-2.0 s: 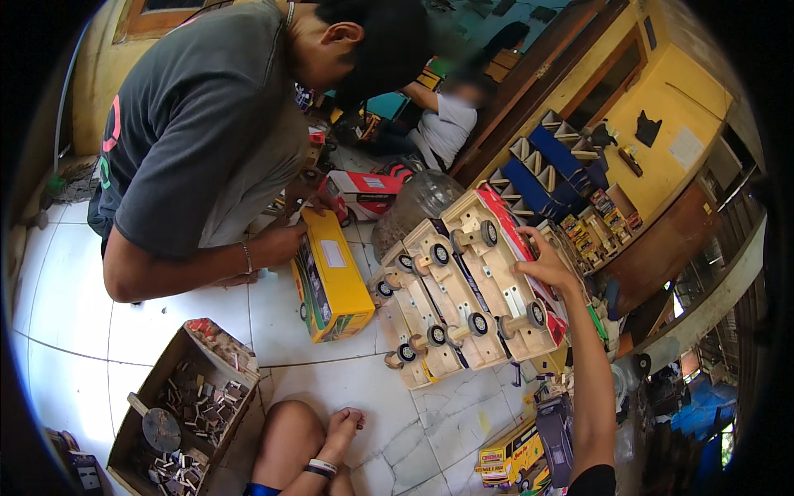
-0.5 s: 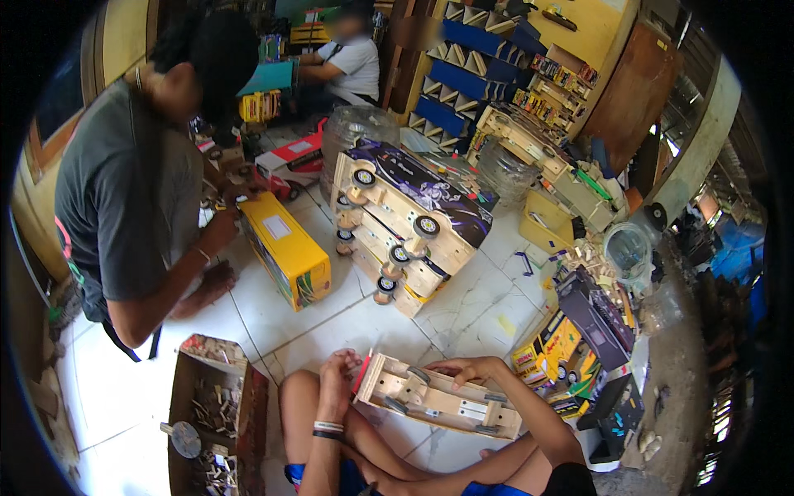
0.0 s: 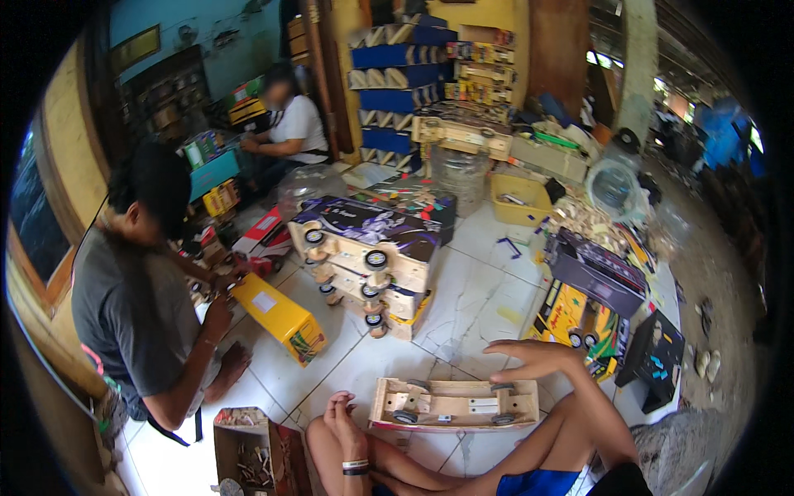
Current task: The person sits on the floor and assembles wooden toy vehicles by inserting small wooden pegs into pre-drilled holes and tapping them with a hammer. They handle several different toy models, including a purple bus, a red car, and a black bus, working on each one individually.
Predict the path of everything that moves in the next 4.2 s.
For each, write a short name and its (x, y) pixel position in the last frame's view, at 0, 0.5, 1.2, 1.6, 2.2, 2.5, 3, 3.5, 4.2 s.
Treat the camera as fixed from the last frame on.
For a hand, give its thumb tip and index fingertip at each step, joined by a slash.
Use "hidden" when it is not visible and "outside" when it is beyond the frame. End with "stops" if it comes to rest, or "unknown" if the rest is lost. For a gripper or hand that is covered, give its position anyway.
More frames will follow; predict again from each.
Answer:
small wooden block: hidden hidden hidden hidden hidden (700, 411) (501, 394) (487, 399) (494, 401)
left hand: (340, 397)/(345, 394) (440, 405)/(445, 389) (476, 413)/(484, 392) stops
right hand: (498, 383)/(487, 354) (696, 429)/(692, 423) (638, 460)/(645, 451) (648, 442)/(650, 437) (672, 436)/(671, 433) (690, 420)/(692, 409) (504, 395)/(507, 394) (507, 382)/(505, 383) (515, 380)/(509, 382)

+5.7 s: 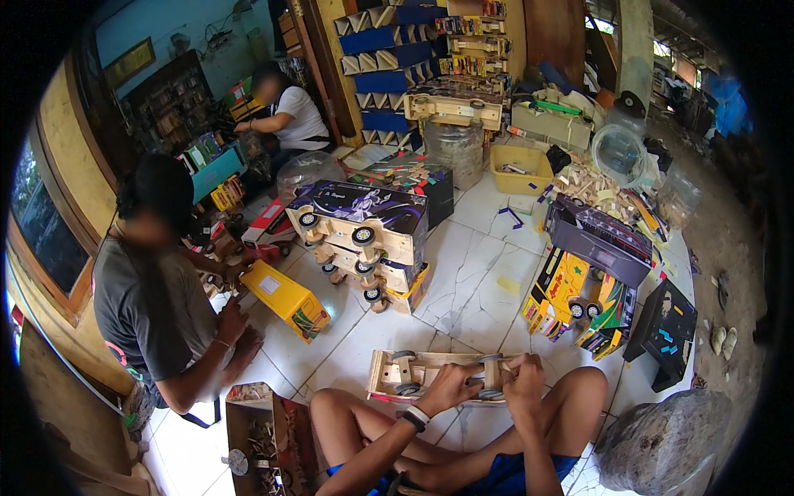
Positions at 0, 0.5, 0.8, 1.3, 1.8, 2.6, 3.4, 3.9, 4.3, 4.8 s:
right hand: (506, 368)/(512, 367) (500, 374)/(501, 371) (499, 375)/(499, 370) (496, 376)/(496, 374) (480, 371)/(494, 375) (476, 369)/(492, 375) (473, 364)/(490, 366) (480, 363)/(492, 368) stops

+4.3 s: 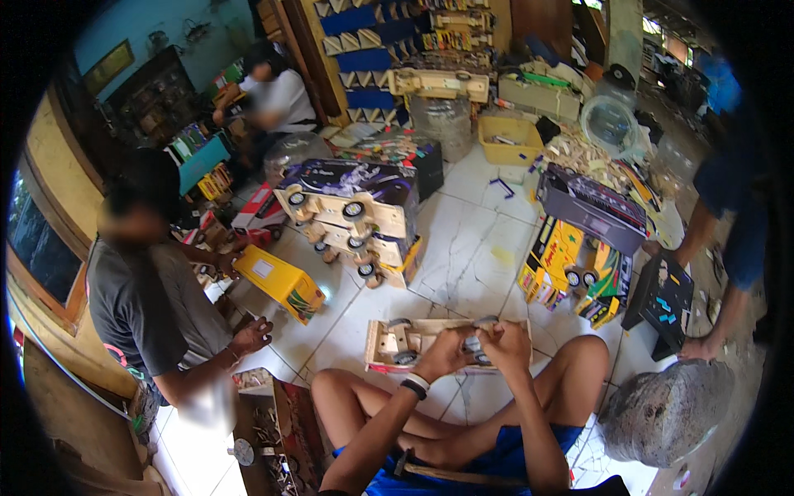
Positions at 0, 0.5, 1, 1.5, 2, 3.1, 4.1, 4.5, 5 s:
red and white wooden toy bus: (448, 346) (449, 344) (447, 343) (447, 343) (444, 341) (447, 343) (441, 343) (404, 286) (330, 138)
left hand: (478, 356)/(478, 334) (472, 356)/(479, 330) (475, 355)/(481, 329) (477, 355)/(482, 331) (479, 355)/(481, 330) (477, 351)/(479, 327) (380, 395)/(379, 386) (386, 393)/(386, 385) (392, 392)/(388, 383)
right hand: (476, 332)/(490, 338) (480, 331)/(488, 334) (490, 336)/(537, 307) (505, 342)/(543, 318) (499, 331)/(510, 335) (482, 326)/(496, 314) (464, 367)/(454, 329) (461, 313)/(451, 258) (359, 164)/(339, 127)

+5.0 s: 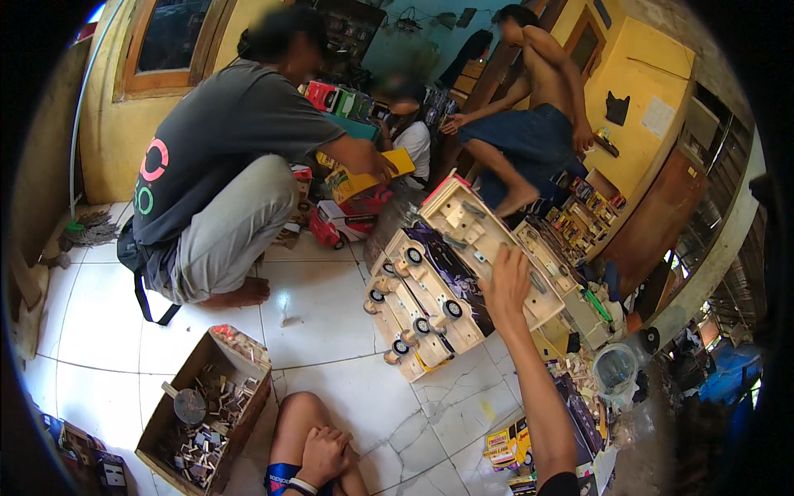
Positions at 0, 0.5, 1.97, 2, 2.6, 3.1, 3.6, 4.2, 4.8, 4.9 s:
red and white wooden toy bus: (493, 252) (461, 259) (340, 299) stops
black and gray wooden toy bus: (583, 419) (583, 419) (577, 432) (576, 429) (562, 428) (533, 415) (467, 427) (431, 433) stops
left hand: (346, 450)/(347, 441) (347, 450)/(348, 442) (330, 440)/(330, 436) (329, 439)/(329, 436) (336, 443)/(337, 436) (335, 444)/(336, 437) (336, 448)/(341, 438) (334, 452)/(343, 439) stops
right hand: (485, 283)/(503, 250) (442, 286)/(467, 256) (529, 452)/(562, 436) (531, 451)/(562, 435) (559, 438)/(565, 434) (535, 432)/(539, 432) (485, 423)/(487, 431) (430, 401)/(451, 415) (416, 410)/(426, 412) (413, 410)/(420, 410)

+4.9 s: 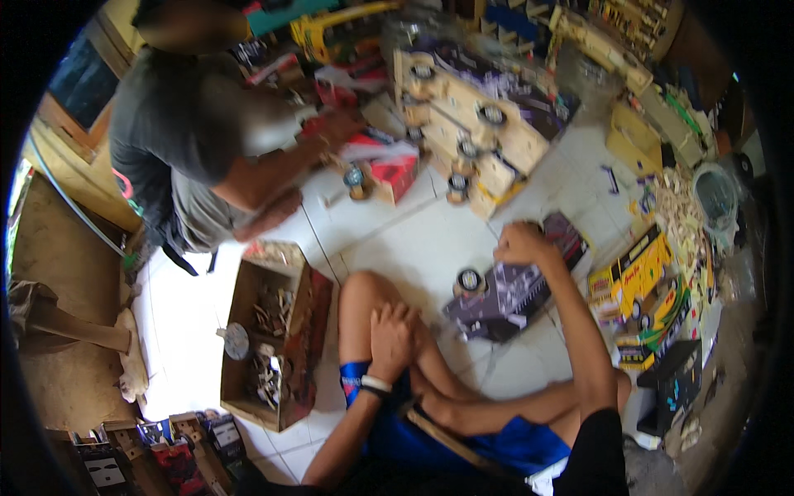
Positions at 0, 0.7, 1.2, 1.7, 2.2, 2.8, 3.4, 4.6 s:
small dark toy part: hidden hidden hidden hidden hidden hidden (332, 314) (459, 347)
left hand: (414, 333)/(416, 313) (406, 325)/(408, 312) (323, 340)/(328, 332) (254, 290)/(258, 282) (272, 296)/(275, 287) (271, 291)/(269, 286) (335, 323)/(339, 303) (453, 357)/(457, 344)
right hand: (497, 257)/(506, 254) (479, 341)/(481, 337) (441, 386)/(441, 378) (442, 387)/(443, 383) (442, 387)/(440, 380) (435, 382)/(434, 375) (438, 384)/(433, 376) (467, 352)/(467, 348)

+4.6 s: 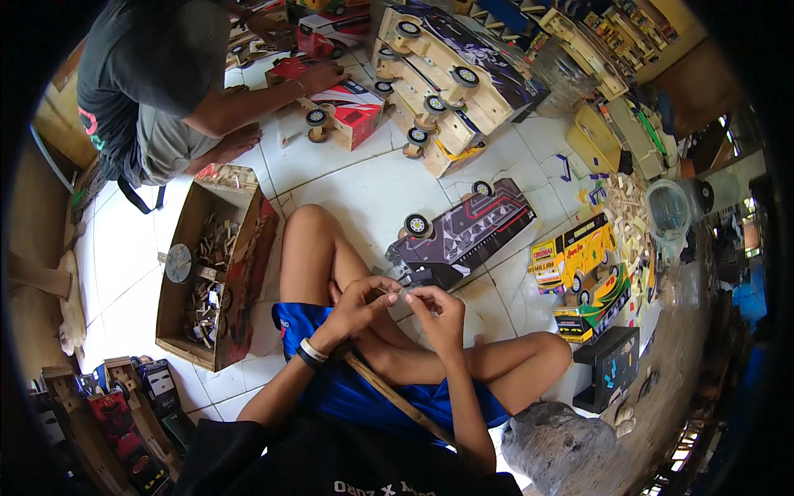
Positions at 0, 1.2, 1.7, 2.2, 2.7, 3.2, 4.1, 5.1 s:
black and gray wooden toy bus: (463, 236) (460, 238) (474, 223) (476, 259) (470, 271) stops
hammer with wooden handle: (399, 401) (399, 401) (399, 401) (399, 401) (399, 401) (396, 387) (434, 349) (423, 291)
small dark toy part: (402, 291) (396, 283) (391, 277) (389, 278) (392, 263) (399, 254) hidden (398, 256)
left hand: (396, 300)/(400, 289) (387, 291)/(394, 287) (388, 284)/(395, 282) (381, 285)/(388, 282) (385, 267)/(390, 268) (392, 254)/(396, 266) unknown
right hand: (410, 296)/(410, 294) (472, 247)/(444, 215) (488, 248)/(487, 240) (453, 302)/(449, 293) (440, 326)/(440, 306) (421, 403)/(422, 393) (454, 415)/(462, 394) (445, 372)/(451, 339)

